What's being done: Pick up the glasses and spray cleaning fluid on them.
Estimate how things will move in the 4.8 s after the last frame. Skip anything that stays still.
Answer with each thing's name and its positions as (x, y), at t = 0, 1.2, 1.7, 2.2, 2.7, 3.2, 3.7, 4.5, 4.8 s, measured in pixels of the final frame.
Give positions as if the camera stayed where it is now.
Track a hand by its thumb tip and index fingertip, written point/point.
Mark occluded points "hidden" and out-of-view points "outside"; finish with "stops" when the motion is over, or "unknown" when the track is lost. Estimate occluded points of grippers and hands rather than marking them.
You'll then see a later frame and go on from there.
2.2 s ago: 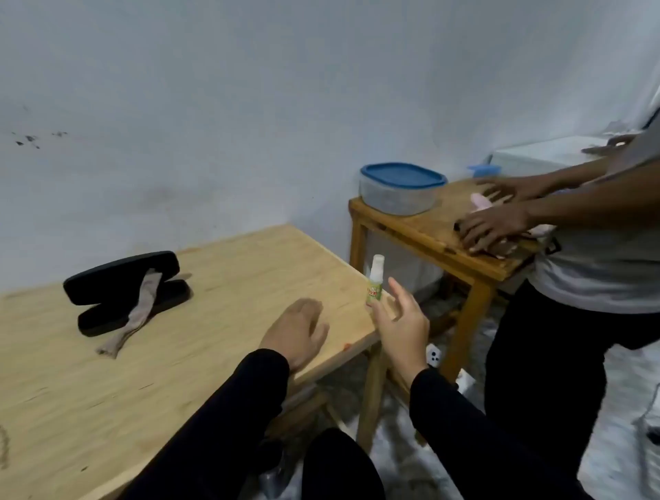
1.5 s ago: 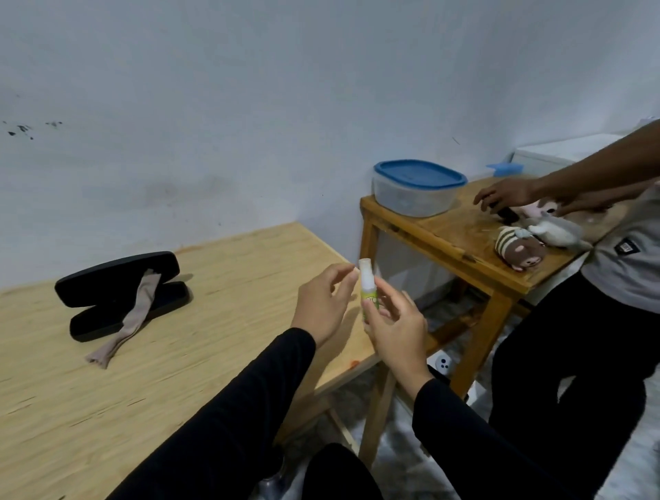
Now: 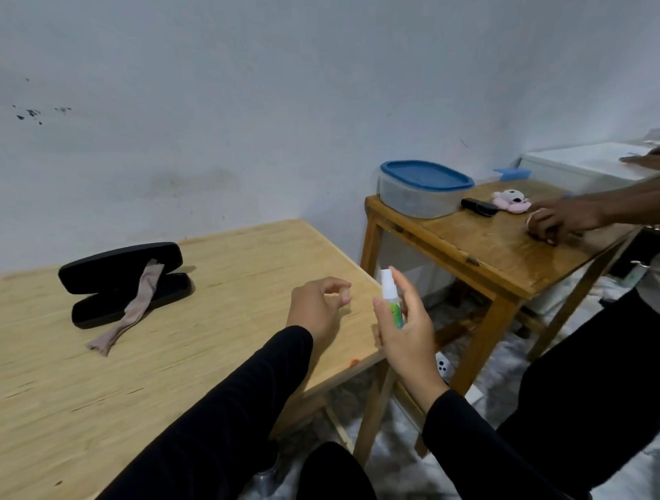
small white spray bottle with green label: (392, 299) (369, 285) (257, 292) (35, 346) outside outside outside (35, 339) (1, 364)
left hand: (344, 296)/(352, 287) (318, 280)/(304, 265) (164, 285)/(154, 277) outside outside outside outside outside outside
right hand: (372, 295)/(385, 265) (354, 279)/(360, 248) (237, 288)/(240, 248) (1, 349)/outside outside outside outside (7, 313)/outside outside

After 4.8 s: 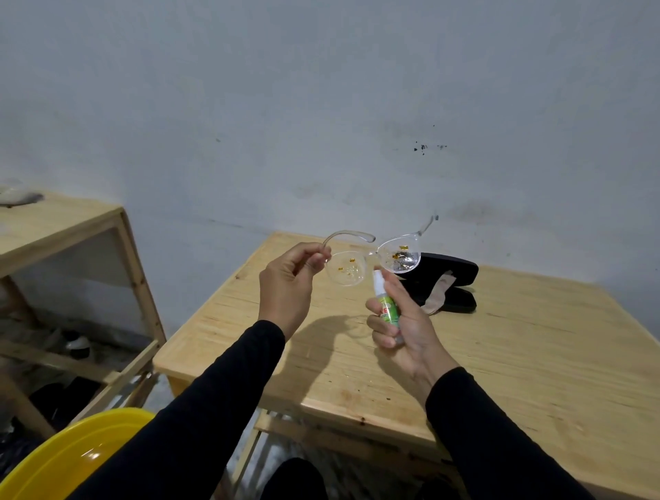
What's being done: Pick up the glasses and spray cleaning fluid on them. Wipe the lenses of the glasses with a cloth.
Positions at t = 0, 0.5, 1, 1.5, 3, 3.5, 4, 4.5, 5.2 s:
small white spray bottle with green label: (387, 304) (381, 307) (498, 317) outside outside stops
clear-framed glasses: (371, 257) (372, 250) (438, 255) (590, 294) (502, 283) (371, 266) (360, 263) (365, 268) (370, 270)
left hand: (317, 255)/(330, 255) (318, 249)/(330, 250) (373, 251)/(386, 248) (499, 273)/(518, 277) (433, 264)/(448, 268) (320, 266)/(329, 265) (318, 265)/(329, 263) (325, 271)/(334, 268) (331, 270)/(341, 269)
right hand: (382, 279)/(377, 269) (369, 287)/(369, 268) (502, 301)/(504, 274) outside (553, 328)/(559, 304) (440, 298)/(440, 289) (409, 302)/(419, 284) (415, 309)/(422, 292) (426, 305)/(442, 309)

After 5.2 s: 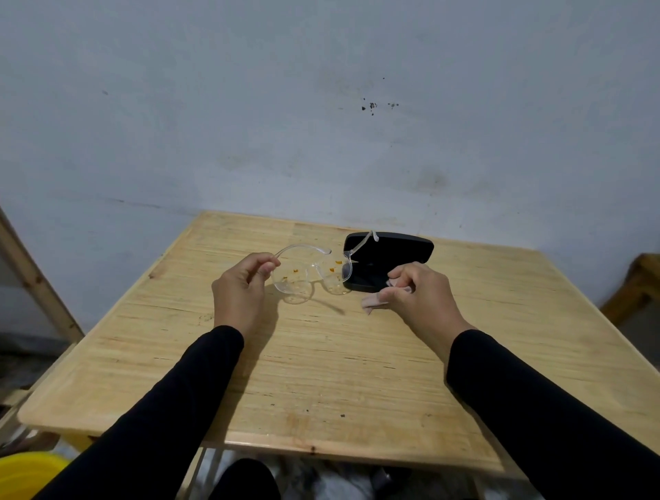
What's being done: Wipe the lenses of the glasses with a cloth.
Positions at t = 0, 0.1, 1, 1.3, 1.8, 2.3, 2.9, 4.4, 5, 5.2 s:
clear-framed glasses: (313, 268) (319, 270) (348, 279) (364, 284) (382, 292) (388, 285) (392, 289) (411, 287) (394, 297) (392, 295)
pinkish-beige cleaning cloth: (383, 296) (386, 303) (402, 305) (410, 298) (400, 289) (416, 282) (409, 289) (421, 282) (409, 320) (412, 324)
left hand: (270, 263)/(281, 261) (276, 263)/(286, 261) (303, 270)/(314, 271) (320, 278)/(330, 277) (336, 282)/(348, 282) (339, 274)/(351, 274) (346, 278)/(355, 273) (353, 280)/(373, 279) (339, 276)/(356, 277) (340, 276)/(354, 279)
right hand: (382, 293)/(398, 297) (384, 302)/(400, 307) (407, 303)/(405, 318) (412, 290)/(410, 302) (409, 286)/(408, 282) (421, 282)/(424, 272) (416, 290)/(412, 277) (424, 279)/(423, 271) (411, 301)/(405, 307) (416, 308)/(408, 317)

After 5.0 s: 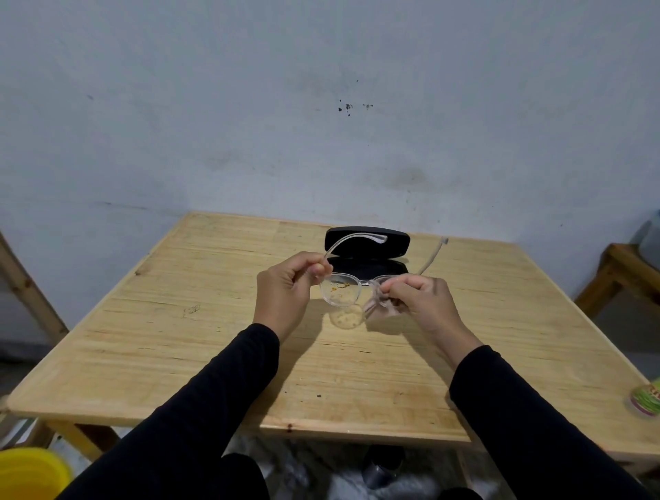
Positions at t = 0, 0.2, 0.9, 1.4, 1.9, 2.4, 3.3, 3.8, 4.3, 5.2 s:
clear-framed glasses: (366, 283) (365, 282) (395, 271) (372, 279) (362, 258) (380, 256) (379, 271) (372, 265) (384, 264) (384, 273)
pinkish-beige cleaning cloth: (383, 306) (385, 310) (396, 268) (395, 312) (367, 307) (366, 277) (348, 300) (357, 300) (372, 283) (345, 308)
left hand: (315, 265)/(330, 265) (316, 265)/(328, 267) (344, 266)/(359, 270) (324, 264)/(337, 265) (322, 266)/(332, 265) (341, 276)/(352, 275) (333, 271)/(343, 272) (321, 266)/(332, 267) (334, 268)/(344, 269) (329, 271)/(340, 272)
right hand: (383, 288)/(377, 293) (388, 294)/(380, 302) (403, 260)/(405, 256) (397, 297)/(394, 298) (371, 294)/(368, 288) (378, 271)/(377, 262) (352, 286)/(336, 279) (369, 286)/(350, 280) (377, 277)/(376, 271) (347, 291)/(343, 291)

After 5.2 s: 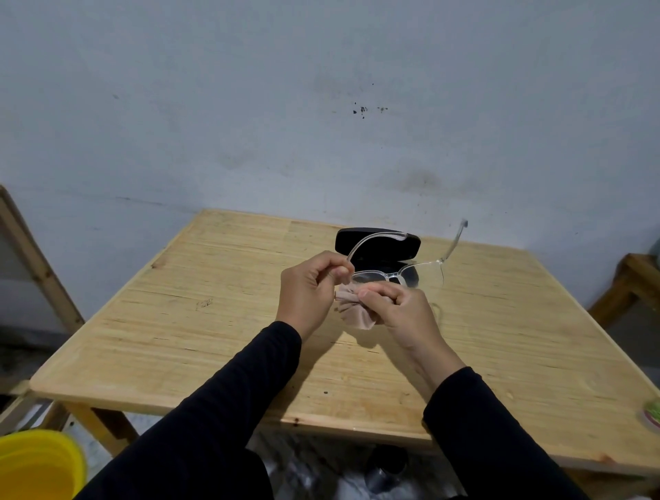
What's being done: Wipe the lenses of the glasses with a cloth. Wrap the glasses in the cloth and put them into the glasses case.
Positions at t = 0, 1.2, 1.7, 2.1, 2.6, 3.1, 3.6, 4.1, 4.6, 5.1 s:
clear-framed glasses: (394, 274) (398, 268) (397, 248) (392, 260) (363, 264) (273, 253) (254, 276) stops
pinkish-beige cleaning cloth: (354, 307) (358, 297) (378, 269) (357, 294) (350, 295) (355, 310) (343, 311) (353, 306) (394, 306) (394, 310)
left hand: (339, 270)/(350, 272) (342, 267)/(353, 268) (345, 272)/(357, 272) (334, 267)/(351, 267) (304, 267)/(322, 265) (212, 274)/(229, 269) (208, 297)/(216, 290) (217, 299)/(241, 281) (385, 296)/(389, 281) (382, 282)/(393, 268)
right hand: (357, 291)/(352, 290) (352, 282)/(349, 284) (385, 265)/(384, 255) (357, 278)/(353, 271) (351, 292)/(345, 285) (360, 299)/(355, 296) (350, 300)/(346, 295) (357, 295)/(352, 292) (395, 292)/(389, 290) (389, 286)/(391, 270)

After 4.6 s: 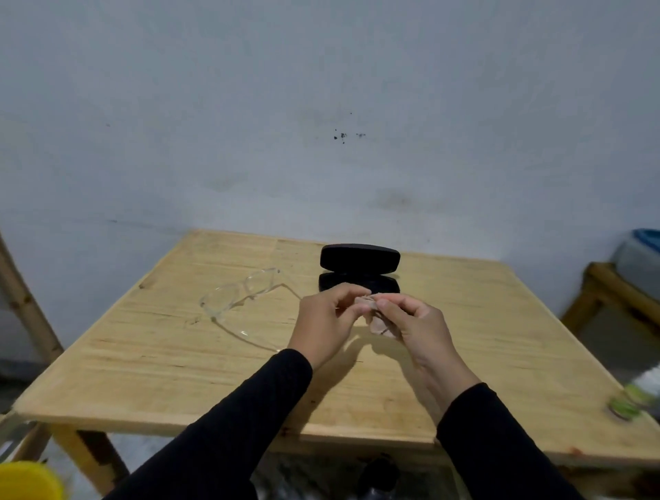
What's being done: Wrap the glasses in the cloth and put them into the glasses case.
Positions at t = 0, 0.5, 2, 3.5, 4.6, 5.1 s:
clear-framed glasses: (244, 296) (244, 296) (244, 296) (244, 296) (250, 290) (357, 323)
pinkish-beige cleaning cloth: (375, 314) (372, 319) (398, 315) (379, 355) (375, 364) (375, 364)
left hand: (367, 305)/(370, 292) (364, 292)/(374, 279) (385, 260)/(383, 271) (353, 405)/(356, 397) (223, 281)/(233, 274) (327, 277)/(333, 269)
right hand: (377, 301)/(371, 299) (370, 296)/(372, 281) (426, 273)/(422, 264) (441, 404)/(431, 401) (314, 271)/(301, 269) (421, 277)/(417, 267)

